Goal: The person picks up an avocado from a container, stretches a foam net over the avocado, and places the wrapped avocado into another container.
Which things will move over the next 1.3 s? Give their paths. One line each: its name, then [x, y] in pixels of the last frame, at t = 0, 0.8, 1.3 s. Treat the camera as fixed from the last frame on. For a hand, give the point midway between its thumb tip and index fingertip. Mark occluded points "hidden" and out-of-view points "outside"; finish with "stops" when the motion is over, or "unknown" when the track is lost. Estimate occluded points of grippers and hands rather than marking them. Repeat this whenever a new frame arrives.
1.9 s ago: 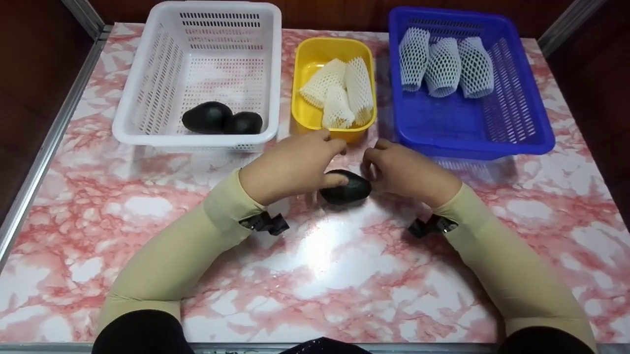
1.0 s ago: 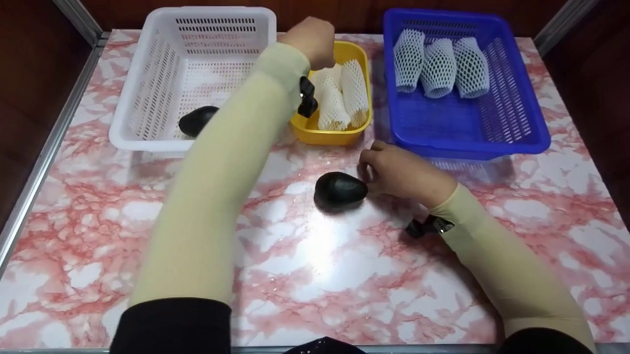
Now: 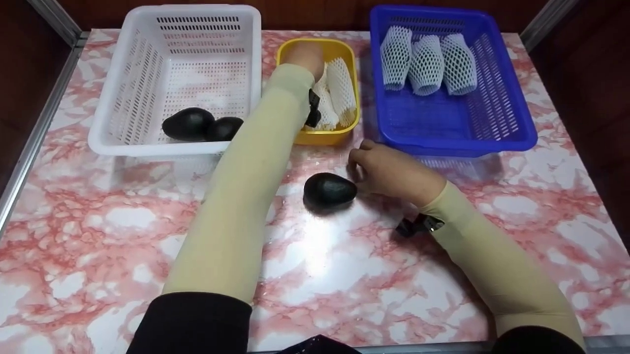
white foam net sleeve: [318, 67] [313, 50] hidden

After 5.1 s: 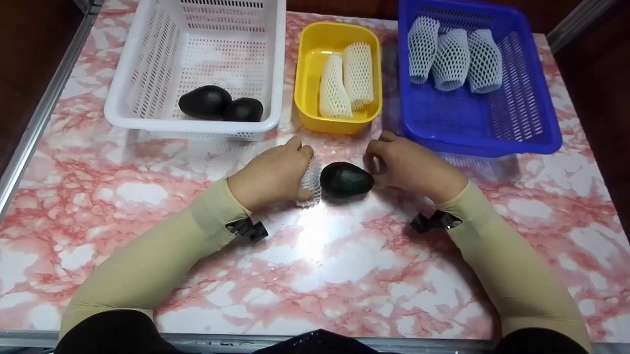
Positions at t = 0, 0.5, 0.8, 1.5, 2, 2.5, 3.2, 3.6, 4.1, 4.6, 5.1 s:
dark avocado: [345, 180] [345, 180] [346, 180] [340, 167] [335, 163] [333, 170] stops
white foam net sleeve: [310, 183] [312, 181] [312, 181] [312, 184] [312, 187] [310, 188] [313, 174] [317, 175] [320, 175] [318, 174] [323, 169]
left hand: [315, 176] [318, 173] [318, 174] [316, 174] [316, 174] [322, 172] [317, 173] [327, 174] [333, 173] [315, 178] [322, 173]
right hand: [377, 172] [361, 159] [349, 179] [343, 166] [340, 163] [337, 169] [339, 169] [340, 171] [338, 170] [347, 169] [349, 165]

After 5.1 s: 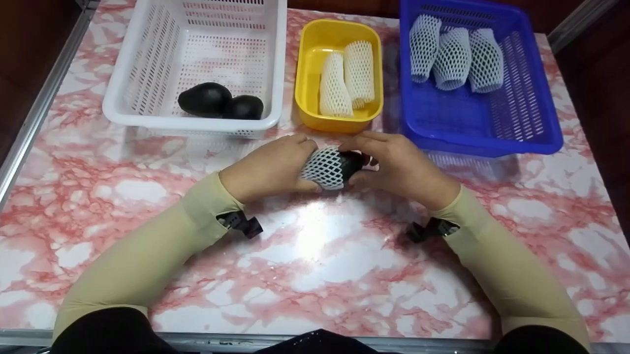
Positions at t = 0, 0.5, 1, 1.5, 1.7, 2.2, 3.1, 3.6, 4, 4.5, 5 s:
white foam net sleeve: [323, 168] [325, 171] [323, 171] [328, 167] [329, 165] [331, 166] [333, 168] [337, 169] [336, 173] stops
left hand: [323, 172] [327, 176] [310, 178] [322, 177] [333, 170] [334, 167] [341, 170] [342, 169] [342, 170] [318, 177] [285, 179]
right hand: [350, 164] [351, 168] [357, 170] [356, 165] [356, 162] [354, 163] [353, 163] [363, 162] [346, 161] [336, 172] [333, 174]

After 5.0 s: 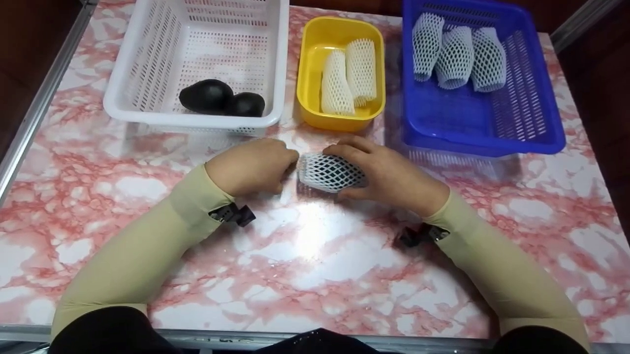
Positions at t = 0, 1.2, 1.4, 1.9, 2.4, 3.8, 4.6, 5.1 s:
dark avocado: [337, 172] [356, 143] [371, 122] [397, 99] [395, 102] [354, 143] [349, 141] [368, 126]
white foam net sleeve: [333, 172] [353, 142] [370, 123] [397, 101] [395, 103] [350, 141] [346, 141] [365, 125]
right hand: [335, 172] [363, 140] [381, 118] [405, 91] [401, 89] [358, 142] [354, 149] [377, 118]

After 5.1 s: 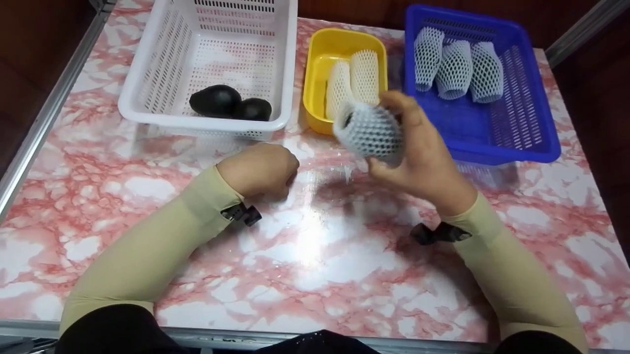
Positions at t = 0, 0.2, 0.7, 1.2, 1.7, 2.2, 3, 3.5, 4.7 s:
dark avocado: [372, 132] [404, 96] [458, 52] [433, 99] [429, 105] [429, 104] [433, 107] stops
white foam net sleeve: [369, 131] [402, 94] [458, 53] [433, 100] [429, 105] [429, 104] [433, 106] stops
left hand: [284, 185] [283, 183] [283, 182] [282, 183] [283, 184] [282, 183] [283, 184] [283, 184] [304, 172]
right hand: [381, 124] [407, 93] [461, 47] [435, 97] [432, 98] [435, 98] [379, 100] [353, 165] [357, 180]

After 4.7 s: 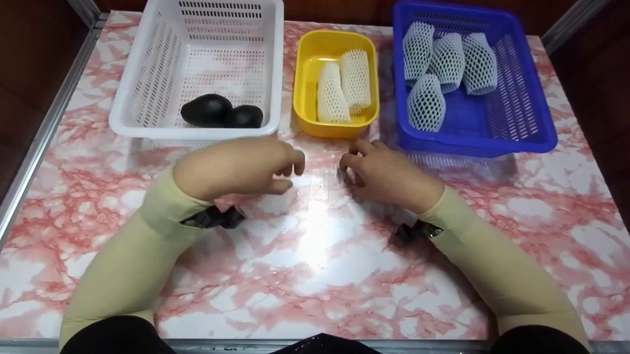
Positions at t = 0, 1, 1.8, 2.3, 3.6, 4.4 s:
dark avocado: [207, 110] [209, 109] [208, 110] [218, 78] [338, 170] [344, 184]
left hand: [296, 177] [225, 109] [220, 110] [230, 79] [348, 171] [357, 187]
right hand: [352, 181] [353, 181] [354, 178] [353, 179] [369, 173] [369, 175]

